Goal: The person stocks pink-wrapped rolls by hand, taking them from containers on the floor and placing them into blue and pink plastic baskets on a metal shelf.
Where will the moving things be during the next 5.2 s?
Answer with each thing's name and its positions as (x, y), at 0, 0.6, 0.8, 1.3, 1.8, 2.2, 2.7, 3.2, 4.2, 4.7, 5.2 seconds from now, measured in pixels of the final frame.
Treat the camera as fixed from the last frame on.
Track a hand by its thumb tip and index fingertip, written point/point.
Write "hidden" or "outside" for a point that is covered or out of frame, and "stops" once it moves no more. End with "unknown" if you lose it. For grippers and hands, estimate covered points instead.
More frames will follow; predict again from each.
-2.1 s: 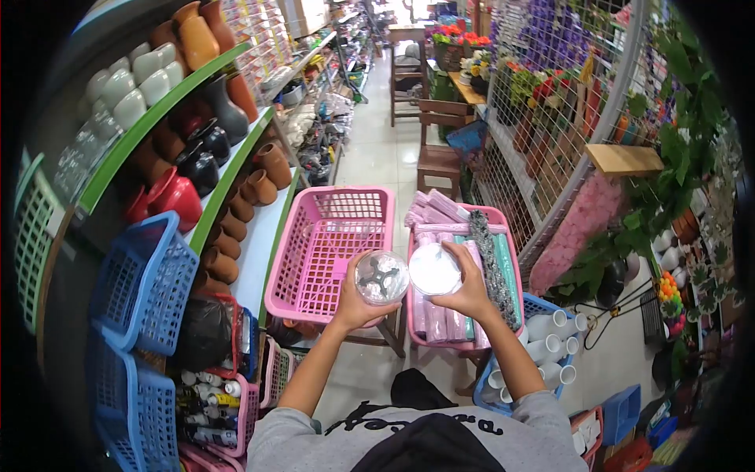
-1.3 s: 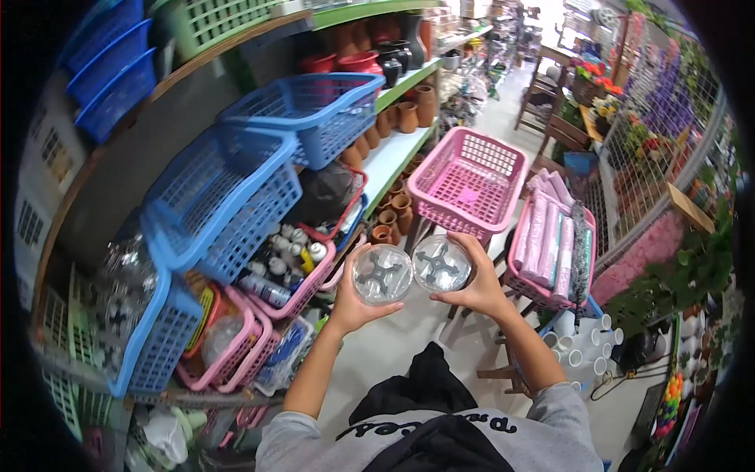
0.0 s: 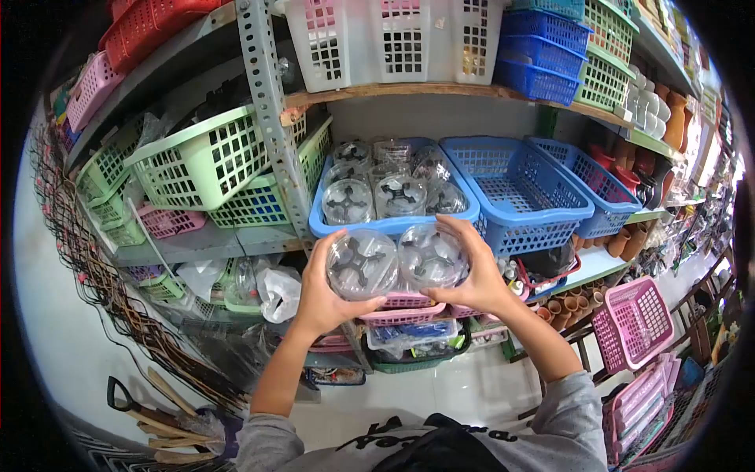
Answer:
stack of clear round plastic containers: (361, 264) (355, 153) (355, 156) (356, 156) (355, 159) (355, 159) (355, 159) (355, 159) hidden hidden hidden
stack of clear round plastic containers: (432, 257) (396, 152) (392, 152) (390, 156) (397, 162) (397, 162) (397, 162) (397, 162) hidden hidden hidden
left hand: (381, 299)/(344, 233) (367, 167)/(333, 140) (366, 171)/(331, 148) (367, 165)/(332, 144) (376, 176)/(357, 142) (390, 327)/(387, 307) (368, 423)/(366, 420) (367, 404)/(365, 405) (451, 399)/(449, 397) (460, 387)/(455, 385) (596, 413)/(597, 413)
right hand: (432, 288)/(443, 218) (392, 164)/(407, 130) (388, 169)/(402, 134) (387, 161)/(397, 146) (397, 169)/(401, 145) (429, 327)/(424, 309) (469, 418)/(474, 410) (454, 436)/(459, 437) outside (473, 470)/(471, 471) (594, 448)/(596, 446)

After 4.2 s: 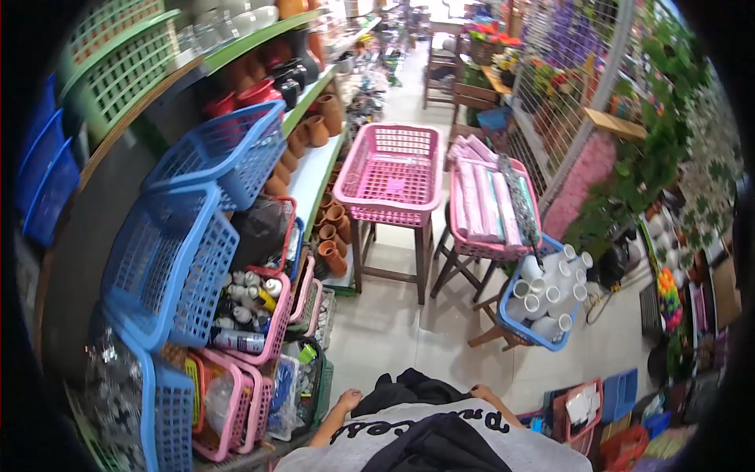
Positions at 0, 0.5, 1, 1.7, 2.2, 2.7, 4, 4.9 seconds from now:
gray fluffy duster: (519, 203) (519, 203) (519, 203) (515, 194) (514, 197) (521, 178) (508, 120) (475, 127)
pink wrapped roll: (486, 203) (486, 203) (486, 203) (504, 208) (500, 204) (474, 166) (469, 154) (449, 156)
left hand: (362, 394)/(360, 392) (353, 378)/(351, 379) (455, 268)/(457, 263) (519, 214)/(498, 210) (506, 204)/(499, 208) (470, 159)/(480, 171) (456, 155)/(474, 161) (444, 160)/(457, 161)
right hand: (466, 393)/(469, 391) (452, 393)/(454, 391) (495, 286)/(494, 281) (523, 228)/(532, 213) (519, 230)/(530, 216) (528, 205)/(531, 203) (528, 154)/(532, 148) (508, 163)/(511, 155)

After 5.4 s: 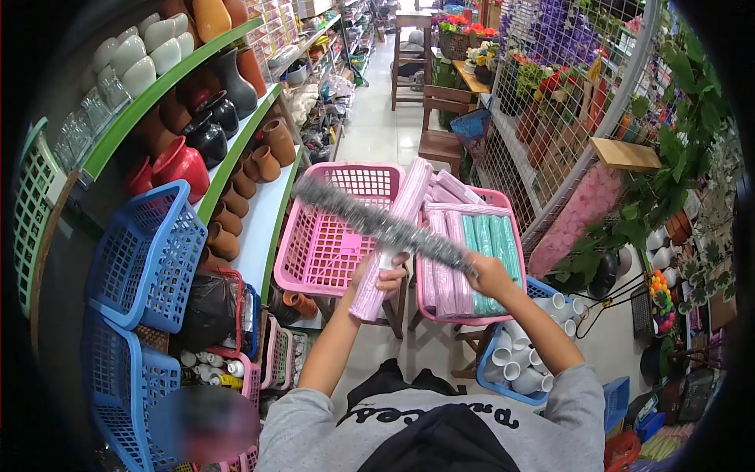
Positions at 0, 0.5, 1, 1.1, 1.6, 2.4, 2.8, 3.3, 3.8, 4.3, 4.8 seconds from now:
gray fluffy duster: (385, 227) (385, 204) (426, 180) (442, 177) (479, 201) (515, 222) (501, 182) (424, 241) (403, 285) (457, 172) (466, 218)
pink wrapped roll: (393, 238) (375, 238) (367, 239) (357, 231) (382, 249) stops
pink wrapped roll: (459, 265) (459, 265) (459, 265) (459, 265) (459, 265) (468, 239) (464, 248) (451, 230) (434, 226) (436, 257) (406, 252)
left hand: (380, 248)/(392, 261) (368, 244)/(388, 244) (357, 242)/(376, 253) (352, 236)/(363, 241) (387, 224)/(381, 217) (464, 240)/(468, 242) (449, 247)/(464, 255) (435, 240)/(446, 246) (419, 221)/(443, 228) (431, 244)/(447, 246) (392, 246)/(412, 247)
right hand: (467, 269)/(462, 247) (452, 259)/(450, 235) (459, 237)/(464, 219) (467, 233)/(473, 218) (491, 258)/(496, 250) (527, 299)/(529, 285) (531, 245)/(535, 230) (505, 285)/(500, 259) (494, 310)/(487, 283) (508, 238)/(512, 218) (473, 267)/(483, 254)

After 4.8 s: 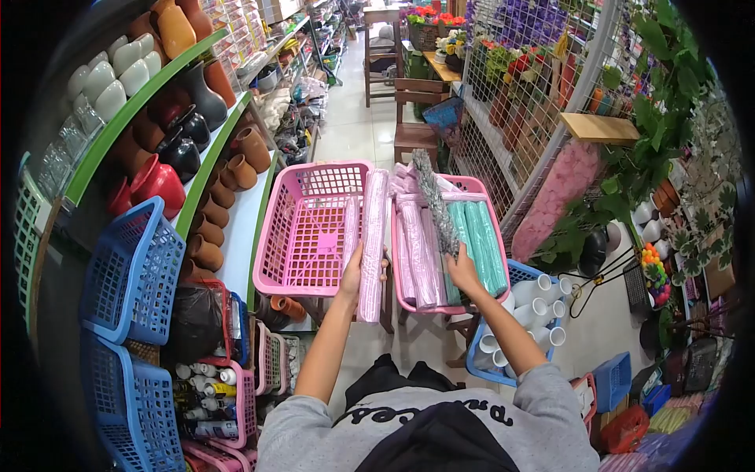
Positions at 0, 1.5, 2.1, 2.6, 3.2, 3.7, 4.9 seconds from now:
pink wrapped roll: (350, 238) (328, 226) (307, 269) (285, 367) outside outside (92, 396)
pink wrapped roll: (373, 245) (272, 239) (275, 281) (264, 398) outside hidden hidden
left hand: (359, 241)/(380, 240) (273, 236)/(279, 233) (282, 280)/(274, 263) (270, 392)/(251, 369) outside unknown
right hand: (447, 255)/(458, 242) (324, 233)/(340, 210) (306, 272)/(301, 253) (285, 370)/(272, 353) outside unknown

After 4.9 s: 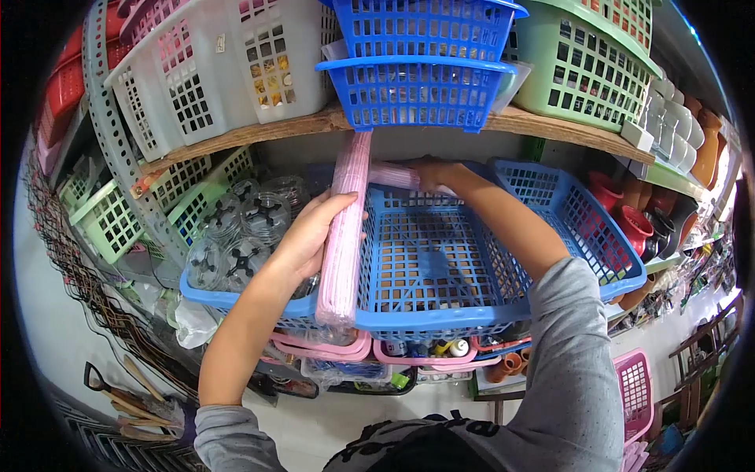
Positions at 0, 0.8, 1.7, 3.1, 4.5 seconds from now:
pink wrapped roll: (407, 179) (384, 252) (408, 250) (393, 272) hidden
pink wrapped roll: (344, 227) (346, 236) (382, 253) (369, 273) hidden
left hand: (351, 192)/(360, 199) (344, 209)/(358, 214) (383, 271)/(382, 268) (443, 362)/(449, 339) outside
right hand: (423, 188)/(415, 172) (373, 240)/(396, 217) (402, 241)/(410, 239) (464, 357)/(467, 323) outside

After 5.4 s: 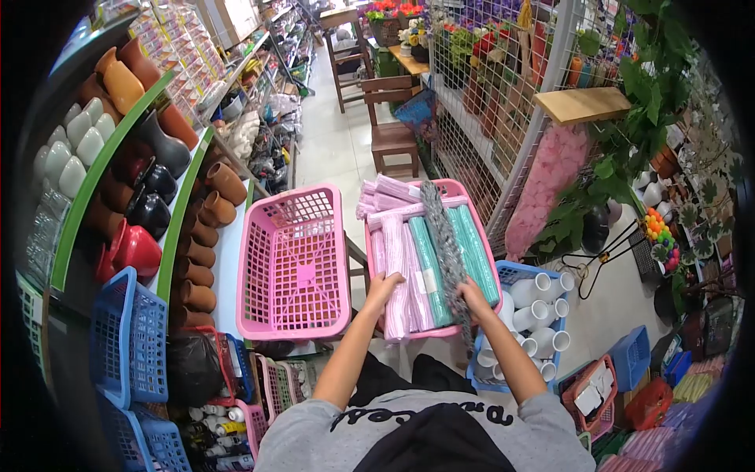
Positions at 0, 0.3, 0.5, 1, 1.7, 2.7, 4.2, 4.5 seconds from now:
gray fluffy duster: (446, 248) (449, 222) (405, 231) (363, 255) (363, 188) (375, 192) (366, 194) (356, 206)
pink wrapped roll: (395, 276) (387, 241) (394, 230) (384, 208) (360, 226) (379, 230) (309, 269) (324, 274)
left hand: (400, 279)/(397, 276) (384, 238)/(390, 230) (384, 219)/(395, 213) (375, 202)/(395, 203) (351, 205)/(374, 209) (365, 212)/(386, 215) (320, 265)/(310, 260) (333, 271)/(314, 262)
right hand: (457, 289)/(451, 277) (475, 290)/(472, 275) (459, 305)/(463, 282) (453, 264)/(439, 245) (453, 259)/(446, 232) (462, 254)/(455, 232) (396, 248)/(407, 237) (387, 259)/(397, 246)

